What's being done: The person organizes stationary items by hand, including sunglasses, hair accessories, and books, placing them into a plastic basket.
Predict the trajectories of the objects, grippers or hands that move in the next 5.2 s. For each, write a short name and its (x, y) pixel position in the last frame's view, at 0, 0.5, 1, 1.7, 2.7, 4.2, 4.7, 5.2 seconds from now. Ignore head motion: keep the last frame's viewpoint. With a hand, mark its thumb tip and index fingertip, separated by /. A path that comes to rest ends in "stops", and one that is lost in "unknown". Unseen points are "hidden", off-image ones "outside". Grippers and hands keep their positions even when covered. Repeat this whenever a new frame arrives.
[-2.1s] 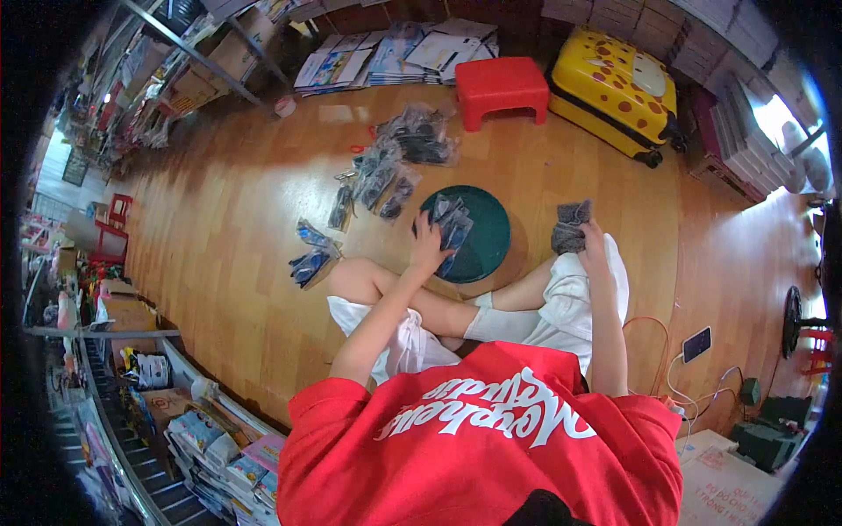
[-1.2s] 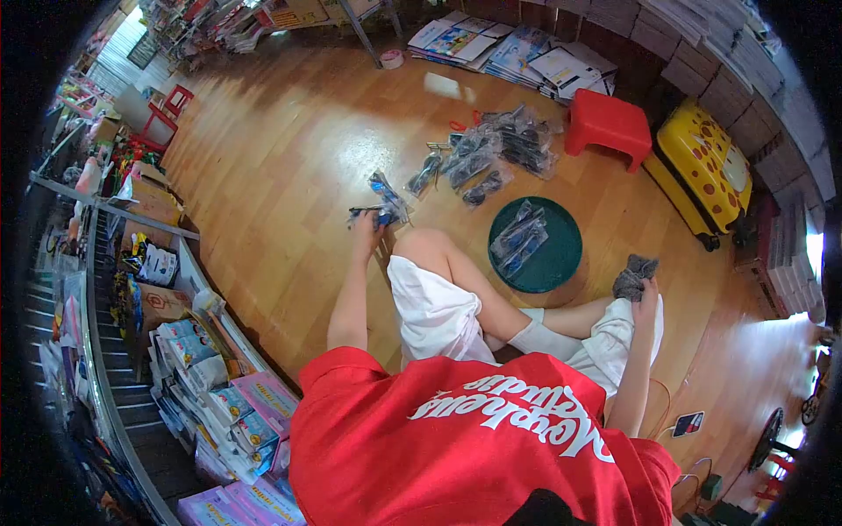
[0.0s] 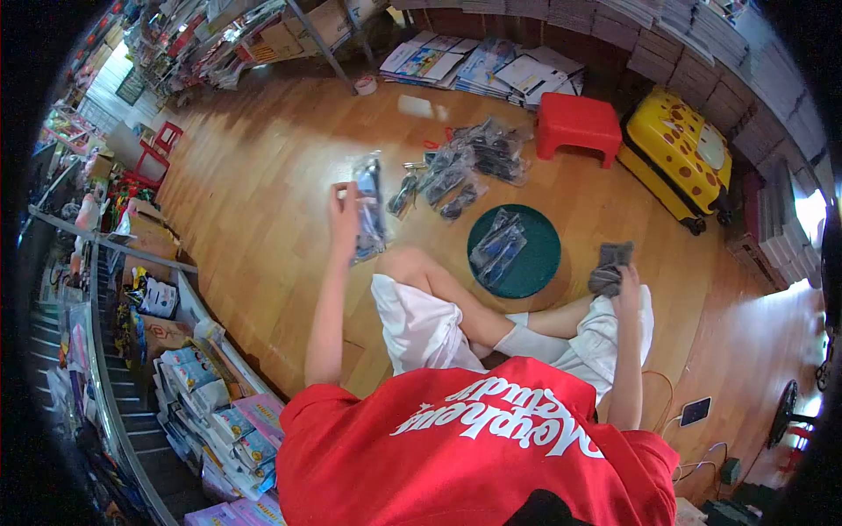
gray cleaning cloth: (609, 268) (559, 231) (540, 226) (533, 246) (513, 246) (543, 289) (531, 316) (497, 271)
blue sunglasses in clear plastic sleeve: (368, 208) (546, 208) (529, 263) (517, 277) (509, 269) (522, 243) (485, 252) (504, 231)
left hand: (355, 188)/(357, 191) (515, 224)/(527, 221) (514, 251)/(523, 241) (510, 282)/(517, 266) (483, 254)/(497, 234) (493, 240)/(487, 208) (448, 239)/(490, 221) (494, 271)/(511, 245)
right hand: (619, 266)/(618, 256) (554, 258)/(554, 212) (544, 260)/(542, 216) (537, 277)/(538, 236) (518, 262)/(511, 217) (534, 276)/(533, 260) (522, 289)/(527, 305) (501, 308)/(509, 250)

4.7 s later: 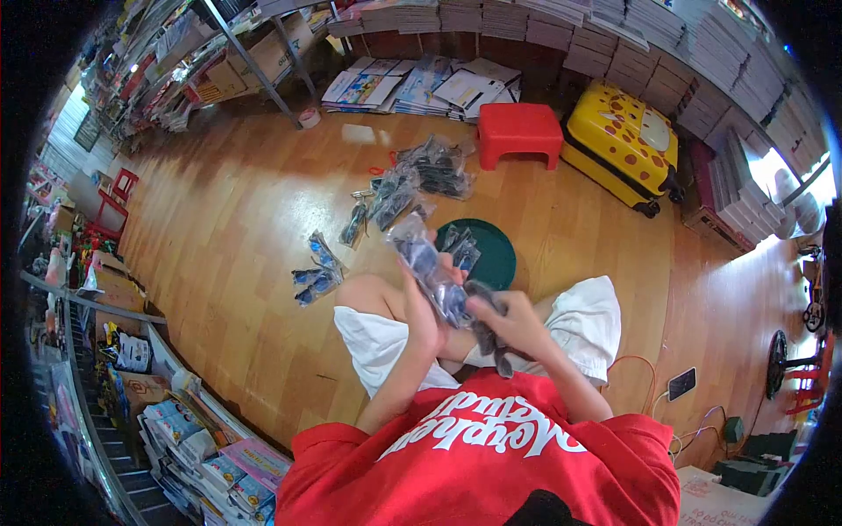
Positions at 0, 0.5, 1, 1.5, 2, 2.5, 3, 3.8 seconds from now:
gray cleaning cloth: (489, 326) (446, 288) (456, 263) (457, 269) (462, 263) (519, 295) (555, 284) (553, 286)
blue sunglasses in clear plastic sleeve: (432, 272) (447, 248) hidden hidden hidden (401, 301) (442, 294) (452, 253)
left hand: (397, 264)/(435, 240) (446, 289)/(459, 261) (457, 299)/(469, 281) (462, 300)/(470, 285) (461, 299)/(471, 278) (379, 281)/(398, 273) (450, 290)/(445, 279) (465, 271)/(459, 247)
right hand: (477, 301)/(485, 315) (455, 323)/(454, 267) (467, 298)/(476, 235) (468, 309)/(478, 249) (472, 306)/(477, 246) (549, 281)/(536, 271) (593, 280)/(577, 269) (591, 278)/(573, 269)

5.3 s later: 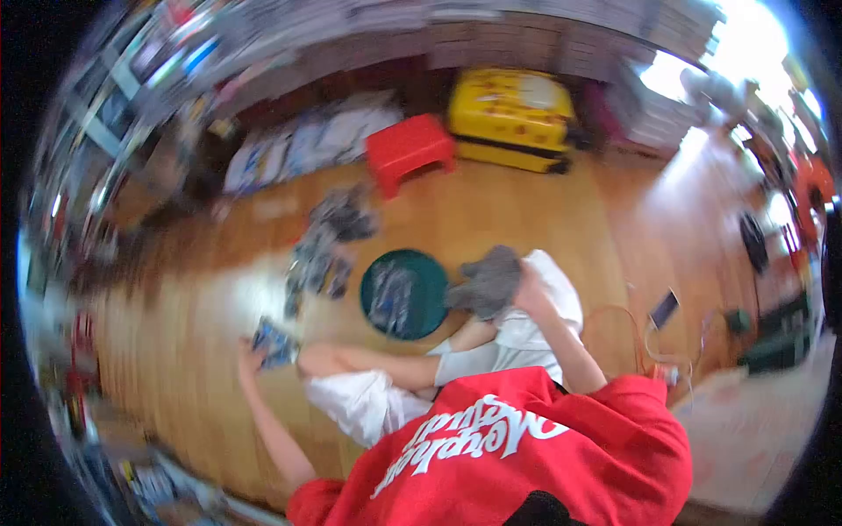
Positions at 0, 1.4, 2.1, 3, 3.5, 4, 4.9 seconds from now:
gray cleaning cloth: (488, 283) (456, 271) (374, 275) (350, 294) (349, 321) (349, 308) (336, 336)
blue sunglasses in clear plastic sleeve: (268, 342) (345, 286) (346, 261) (323, 276) (344, 264) (364, 252) (359, 291)
left hand: (265, 346)/(248, 336) (334, 284)/(333, 275) (354, 320)/(338, 288) (365, 325)/(327, 291) (376, 327)/(351, 294) (389, 338)/(376, 308) (368, 328)/(338, 294)
right hand: (520, 260)/(501, 258) (473, 264)/(456, 267) (373, 349)/(358, 292) (389, 382)/(367, 315) (385, 386)/(369, 305) (391, 364)/(376, 278) (396, 361)/(372, 294)

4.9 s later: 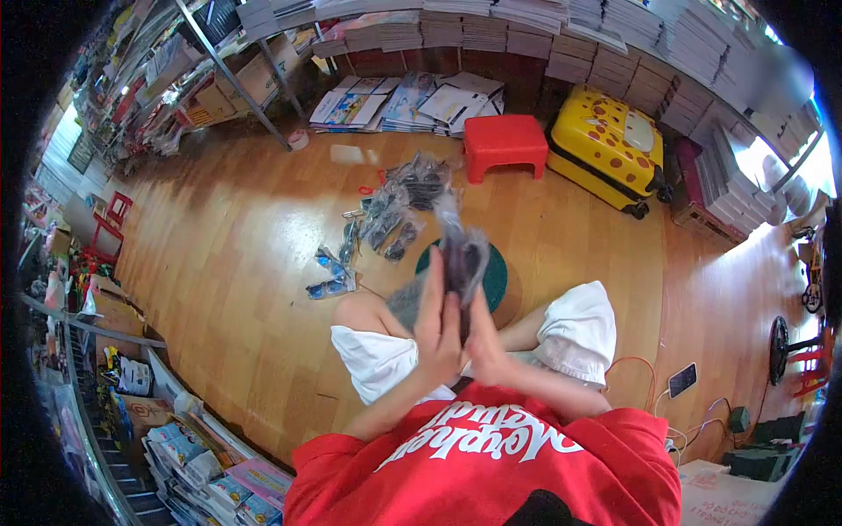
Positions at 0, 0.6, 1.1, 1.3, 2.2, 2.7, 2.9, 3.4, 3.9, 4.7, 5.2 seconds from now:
gray cleaning cloth: (418, 296) (442, 267) (454, 364) (476, 326) (487, 289) (478, 274) (521, 294) (551, 284) (556, 280) (509, 280) (459, 294)
blue sunglasses in clear plastic sleeve: (458, 260) (487, 268) (465, 316) (435, 292) (439, 300) (439, 298) (427, 301) (404, 308) (456, 275) hidden hidden
left hand: (452, 299)/(434, 256) (473, 325)/(457, 277) (425, 284)/(446, 267) (381, 271)/(397, 244) (420, 305)/(441, 281) (411, 302)/(429, 278) (421, 311)/(440, 286) (377, 285)/(390, 284) (498, 273)/(477, 259) (495, 302)/(484, 267) (410, 276)/(434, 272)
right hand: (476, 339)/(464, 268) (486, 275)/(475, 259) (473, 314)/(457, 316) (503, 300)/(490, 297) (470, 321)/(454, 286) (460, 311)/(446, 278) (439, 328)/(421, 297) (592, 271)/(575, 262) (587, 274)/(572, 264) (554, 259)/(528, 253) (506, 289)/(492, 280)

